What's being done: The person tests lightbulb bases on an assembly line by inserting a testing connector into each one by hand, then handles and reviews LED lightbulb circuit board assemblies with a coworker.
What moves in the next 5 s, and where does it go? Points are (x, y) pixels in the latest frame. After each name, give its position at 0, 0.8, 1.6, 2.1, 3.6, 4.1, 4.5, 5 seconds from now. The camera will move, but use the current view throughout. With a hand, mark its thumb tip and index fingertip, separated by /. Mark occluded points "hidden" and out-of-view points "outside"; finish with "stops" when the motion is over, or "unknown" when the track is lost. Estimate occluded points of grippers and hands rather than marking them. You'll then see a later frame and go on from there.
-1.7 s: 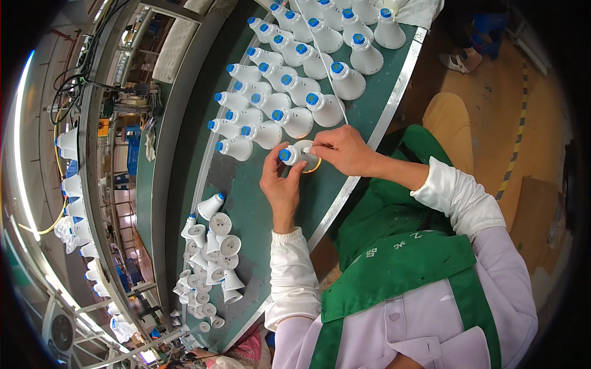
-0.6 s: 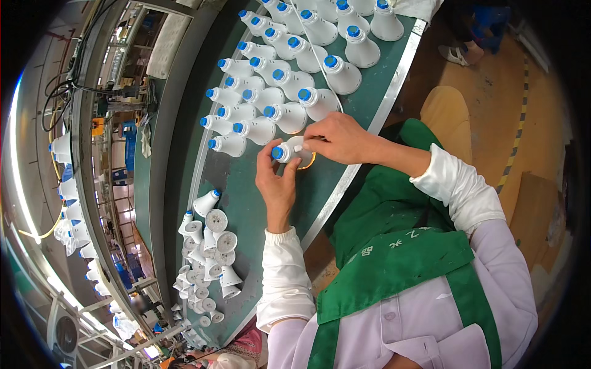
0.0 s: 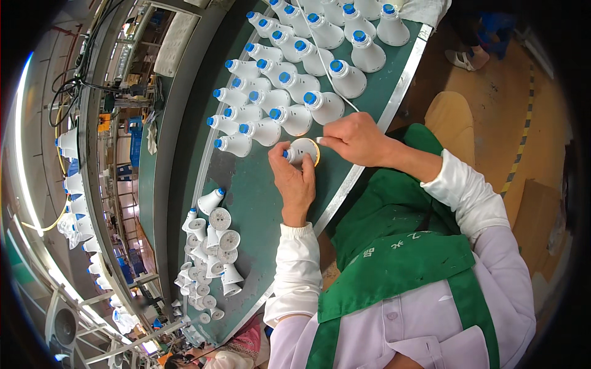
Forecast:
white bulb with blue cap: (301, 153) (301, 153) (300, 152) (249, 152) (247, 160) stops
white bulb with blue cap: (211, 201) (211, 201) (211, 201) (211, 201) (304, 149) (294, 157) (300, 152) (300, 151)
white test connector with cable: (320, 140) (329, 145) (328, 145) (323, 148) (311, 142) (303, 151) (309, 148) (308, 149)
left hand: (306, 155)/(288, 144) (300, 153)/(285, 145) (302, 153)/(284, 143) (255, 149)/(232, 145) (304, 157)/(290, 136) (292, 162)/(278, 141) (298, 160)/(286, 139) (300, 161)/(285, 140)
right hand: (323, 145)/(335, 143) (332, 148)/(344, 146) (333, 147)/(345, 146) (336, 147)/(348, 145) (313, 143)/(322, 142) (302, 153)/(313, 153) (309, 149)/(318, 149) (315, 155)/(319, 152)

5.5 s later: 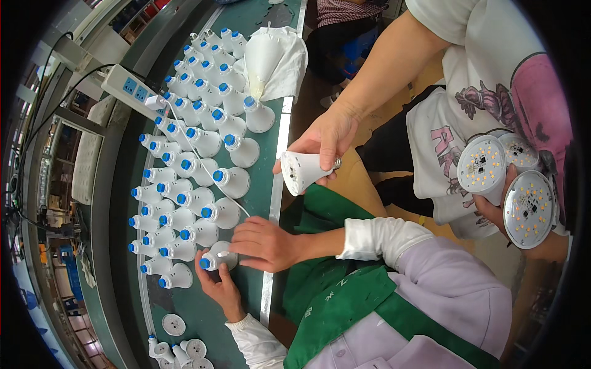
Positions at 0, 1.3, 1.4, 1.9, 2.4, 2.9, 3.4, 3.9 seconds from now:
white bulb with exposed LED board and metal base: (306, 171) (305, 193) (302, 200) (312, 256) (311, 251) (313, 251) (313, 254) (313, 245)
left hand: (222, 264)/(200, 253) (241, 293)/(217, 290) (275, 286)/(253, 267) (289, 271)/(287, 221) (298, 245)/(300, 227) (281, 248)/(298, 224) (285, 250)/(292, 223) (284, 251)/(283, 220)
right hand: (246, 262)/(235, 250) (315, 212)/(322, 183) (316, 217)/(325, 190) (320, 273)/(322, 247) (319, 257)/(313, 255) (321, 256)/(315, 253) (321, 257)/(317, 256) (323, 253)/(312, 247)

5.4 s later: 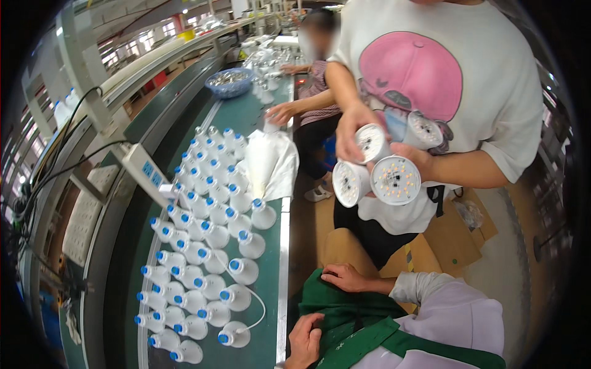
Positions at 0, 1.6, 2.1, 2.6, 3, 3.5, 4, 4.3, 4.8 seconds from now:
white bulb with exposed LED board and metal base: (371, 144) (371, 144) (371, 144) (371, 144) (371, 144) (371, 144) (371, 144) (371, 144) (306, 261)
left hand: (321, 327)/(320, 317) (335, 331)/(331, 322) (336, 330)/(331, 322) (336, 330)/(331, 322) (337, 331)/(332, 322) (338, 330)/(332, 322) (339, 331)/(333, 321) (317, 319)/(302, 297) (303, 290)/(283, 262)
right hand: (325, 277)/(326, 275) (346, 275)/(350, 272) (345, 275)/(350, 271) (344, 275)/(349, 271) (345, 275)/(349, 271) (344, 274)/(348, 270) (346, 275)/(350, 271) (344, 274)/(348, 269) (365, 277)/(359, 260)

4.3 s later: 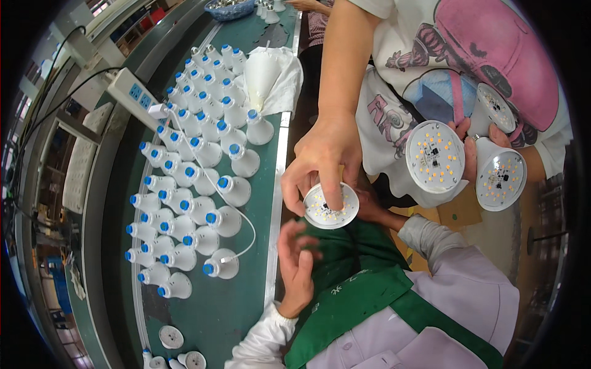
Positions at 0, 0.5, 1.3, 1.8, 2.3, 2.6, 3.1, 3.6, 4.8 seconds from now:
white bulb with exposed LED board and metal base: (331, 205) (301, 184) (311, 194) (317, 195) (320, 199) (322, 200) (319, 206) (314, 211) (325, 213)
left hand: (306, 251)/(293, 224) (291, 213)/(272, 180) (307, 223)/(285, 190) (310, 224)/(296, 195) (310, 226)/(294, 199) (315, 227)/(297, 199) (313, 231)/(293, 204) (308, 237)/(300, 208) (317, 243)/(309, 212)
right hand: (342, 205)/(347, 200) (364, 207)/(359, 185) (328, 206)/(314, 178) (331, 204)/(312, 182) (325, 205)/(306, 186) (327, 207)/(309, 188) (330, 211)/(310, 193) (343, 195)/(324, 183) (346, 217)/(315, 203)

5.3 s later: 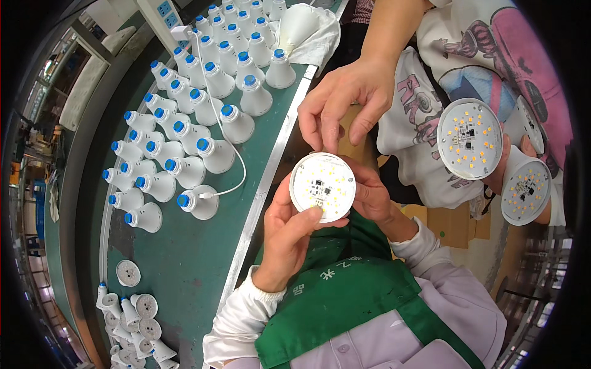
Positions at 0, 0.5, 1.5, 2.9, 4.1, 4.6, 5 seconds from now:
white bulb with exposed LED board and metal base: (322, 187) (320, 197) (320, 185) (299, 185) stops
left hand: (318, 209)/(312, 165) (313, 204)/(311, 171) (314, 206)/(312, 171) (274, 205)/(284, 162) (252, 176)/(286, 164) stops
right hand: (354, 187)/(321, 159) (353, 189)/(318, 160) (351, 185)/(322, 161) (324, 203)/(322, 175) (319, 197)/(302, 185) stops

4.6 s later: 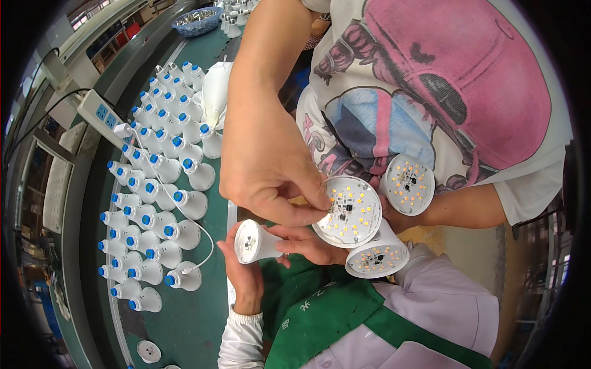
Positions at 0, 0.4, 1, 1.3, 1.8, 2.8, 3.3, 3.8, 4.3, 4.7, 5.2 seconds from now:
white bulb with exposed LED board and metal base: (257, 243) (257, 243) (278, 240) (284, 263) (287, 265) (288, 261) (283, 262) stops
left hand: (213, 242)/(244, 224) (215, 242)/(244, 225) (270, 259)/(258, 246) (271, 263)/(265, 252) (268, 261)/(266, 257) (265, 259)/(263, 251) (264, 264)/(261, 256) (269, 261)/(253, 251) (267, 261)/(253, 249) (269, 260)/(257, 252) (270, 261)/(259, 253)
right hand: (274, 245)/(257, 235) (274, 247)/(257, 236) (303, 225)/(277, 224) (298, 234)/(279, 244) (295, 235)/(287, 253) (295, 245)/(285, 241) (285, 241)/(289, 242) (281, 235)/(286, 252) stops

